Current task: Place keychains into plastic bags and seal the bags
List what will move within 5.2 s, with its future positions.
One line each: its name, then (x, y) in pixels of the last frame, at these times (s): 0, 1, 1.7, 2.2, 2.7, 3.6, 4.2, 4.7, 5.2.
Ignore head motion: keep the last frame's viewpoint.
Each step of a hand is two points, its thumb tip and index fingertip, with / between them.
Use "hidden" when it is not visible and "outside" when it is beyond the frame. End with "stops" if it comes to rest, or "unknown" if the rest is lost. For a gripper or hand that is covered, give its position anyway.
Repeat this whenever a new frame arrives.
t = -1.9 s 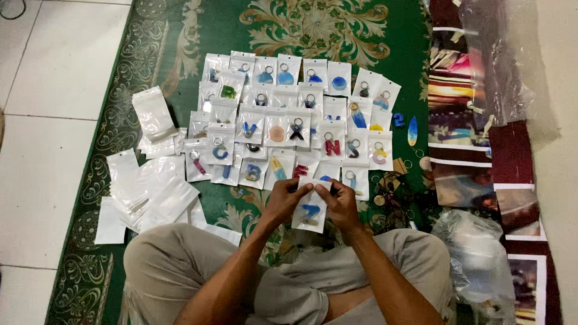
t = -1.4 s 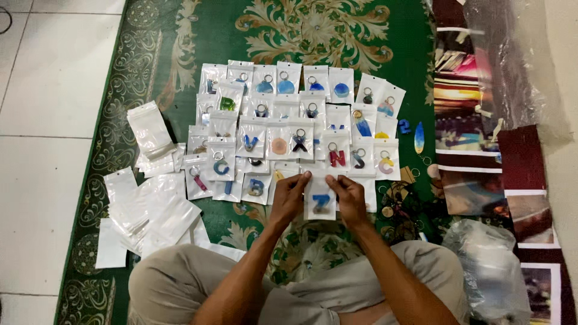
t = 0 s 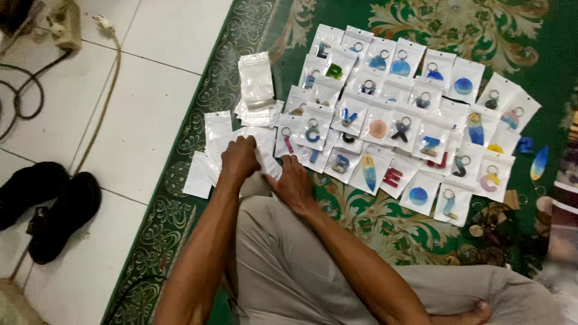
white plastic zip pouch: (264, 152) (380, 174) (409, 227) (414, 226) (413, 228) (412, 234) (403, 222) (394, 223) (389, 213)
left hand: (257, 168)/(253, 147) (364, 166)/(358, 162) (428, 210)/(422, 204) (429, 225)/(431, 215) (427, 219)/(427, 221) (438, 222)/(437, 222) (425, 200)/(416, 205) (400, 189)/(407, 201) (371, 182)/(392, 185)
right hand: (264, 176)/(282, 160) (386, 191)/(391, 183) (426, 214)/(432, 208) (438, 220)/(436, 208) (435, 221)/(433, 214) (436, 220)/(436, 224) (440, 215)/(438, 217) (432, 217)/(427, 212) (432, 215)/(429, 214)

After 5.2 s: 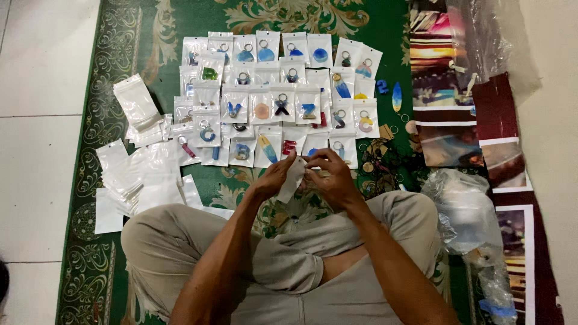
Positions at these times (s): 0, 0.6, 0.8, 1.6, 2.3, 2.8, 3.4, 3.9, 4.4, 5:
white plastic zip pouch: (291, 181) (287, 197) (289, 196) (294, 190) (299, 182) (283, 129) (284, 126) (284, 123) (284, 118) (280, 99)
blue resin number 5: (382, 88) (382, 88) (382, 88) (382, 88) (383, 87) (312, 84) (297, 73) (297, 70) (291, 65) (291, 60)
left hand: (278, 162)/(295, 158) (306, 180)/(305, 160) (312, 183)/(310, 163) (310, 167)/(310, 154) (322, 167)/(320, 155) (307, 97)/(302, 85) (291, 90)/(294, 96) (299, 90)/(302, 98) (292, 82)/(299, 84) (288, 77)/(295, 65)
right hand: (309, 167)/(306, 166) (293, 201)/(290, 162) (295, 200)/(293, 160) (332, 152)/(335, 131) (378, 93)/(387, 90) (326, 87)/(316, 101) (309, 87)/(301, 79) (300, 96)/(300, 79) (296, 94)/(293, 75) (297, 95)/(299, 79)

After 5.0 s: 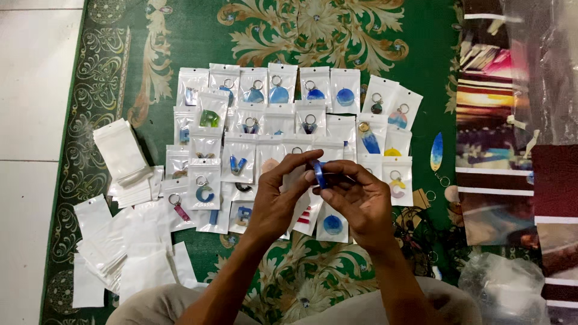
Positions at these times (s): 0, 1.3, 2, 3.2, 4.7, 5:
blue resin number 5: (319, 174) (327, 175) (324, 173) (324, 176) (333, 175) (333, 177)
left hand: (311, 172)/(320, 151) (314, 191)/(315, 173) (324, 191)/(320, 168) (305, 167)/(314, 176) (320, 187)/(322, 179) (323, 191)/(323, 186)
right hand: (320, 193)/(324, 168) (326, 196)/(348, 157) (331, 187)/(332, 162) (335, 187)/(328, 165) (346, 182)/(343, 164) (347, 181)/(344, 162)

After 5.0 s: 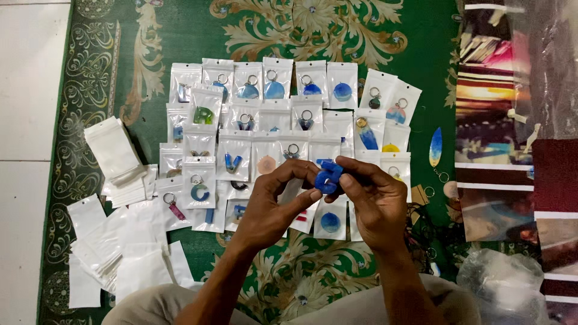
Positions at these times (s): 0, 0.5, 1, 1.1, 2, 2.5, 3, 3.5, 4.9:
white plastic zip pouch: (292, 192) (294, 195) (287, 192) (287, 192) (288, 199) (289, 202) stops
blue resin number 5: (328, 178) (324, 170) (320, 177) (322, 177) (325, 196) (329, 191) (327, 192) (324, 197) (325, 201)
left hand: (319, 190)/(319, 185) (330, 189)/(319, 183) (330, 195)/(311, 155) (331, 197)/(311, 156) (338, 221)/(317, 172) (335, 212)/(323, 164) (322, 194)/(330, 169) (318, 194)/(328, 175) (336, 226)/(322, 179)
right hand: (344, 179)/(340, 160) (328, 185)/(332, 159) (337, 180)/(321, 165) (338, 180)/(322, 167) (338, 199)/(333, 184) (338, 203)/(338, 182) (327, 203)/(337, 181) (326, 203)/(340, 183) (347, 208)/(332, 182)

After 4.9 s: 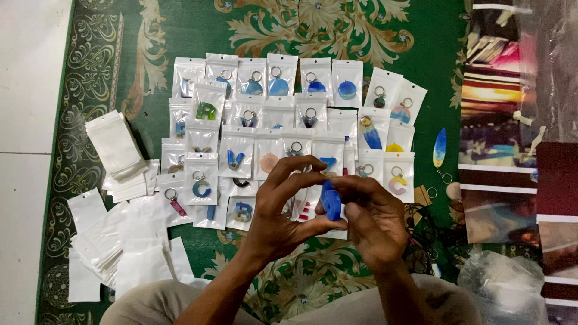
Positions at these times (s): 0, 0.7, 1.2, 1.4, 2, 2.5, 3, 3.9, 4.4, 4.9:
white plastic zip pouch: (294, 203) (294, 205) (292, 204) (294, 204) (294, 203) (297, 202) (298, 196) (295, 224) (296, 225) (312, 180)
blue resin number 5: (331, 200) (338, 195) (332, 198) (332, 197) (335, 197) (335, 193) (338, 183) (339, 171) (315, 194) (348, 163)
left hand: (342, 226)/(328, 178) (337, 221)/(339, 170) (332, 218)/(334, 175) (332, 216)/(333, 176) (337, 211)/(325, 177) (340, 207)/(326, 177) (344, 225)/(301, 154) (264, 156)/(336, 170) (256, 153)/(332, 171) (245, 154)/(313, 137)
right hand: (353, 208)/(337, 181) (331, 213)/(332, 189) (325, 219)/(340, 184) (323, 216)/(340, 194) (331, 211)/(337, 204) (337, 202)/(341, 206) (342, 194)/(342, 177) (352, 173)/(359, 162) (316, 192)/(316, 178) (360, 163)/(367, 161)

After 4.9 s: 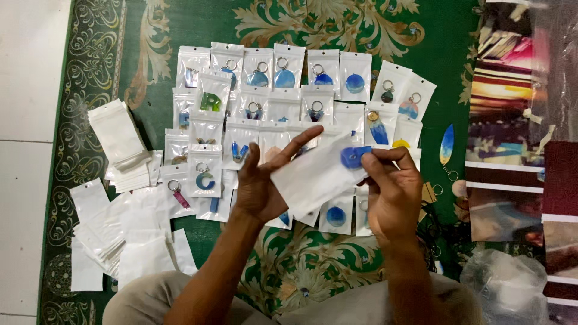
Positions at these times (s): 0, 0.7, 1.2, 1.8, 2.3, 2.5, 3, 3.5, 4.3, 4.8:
white plastic zip pouch: (318, 174) (319, 173) (301, 182) (301, 181) (316, 178) (331, 161) (334, 166) (339, 180) (333, 193) (319, 190)
blue resin number 5: (355, 157) (359, 159) (336, 172) (310, 180) (303, 182) (316, 166) (326, 174) (340, 193) (333, 205) (319, 203)
left hand: (251, 146)/(320, 130) (345, 223)/(330, 138) (351, 200)/(326, 142) (357, 202)/(332, 148) (333, 192)/(319, 160) (317, 170)/(322, 173) (326, 187)/(326, 161) (343, 206)/(348, 181) (320, 167)/(324, 185) (317, 166)/(318, 183)
right hand: (368, 158)/(374, 156) (371, 160)/(383, 168) (353, 166)/(360, 169) (349, 182)/(333, 176) (334, 186)/(326, 178) (344, 176)/(342, 165) (358, 161)/(363, 155) (359, 162)/(360, 175) (339, 166)/(346, 182) (334, 163)/(341, 183)

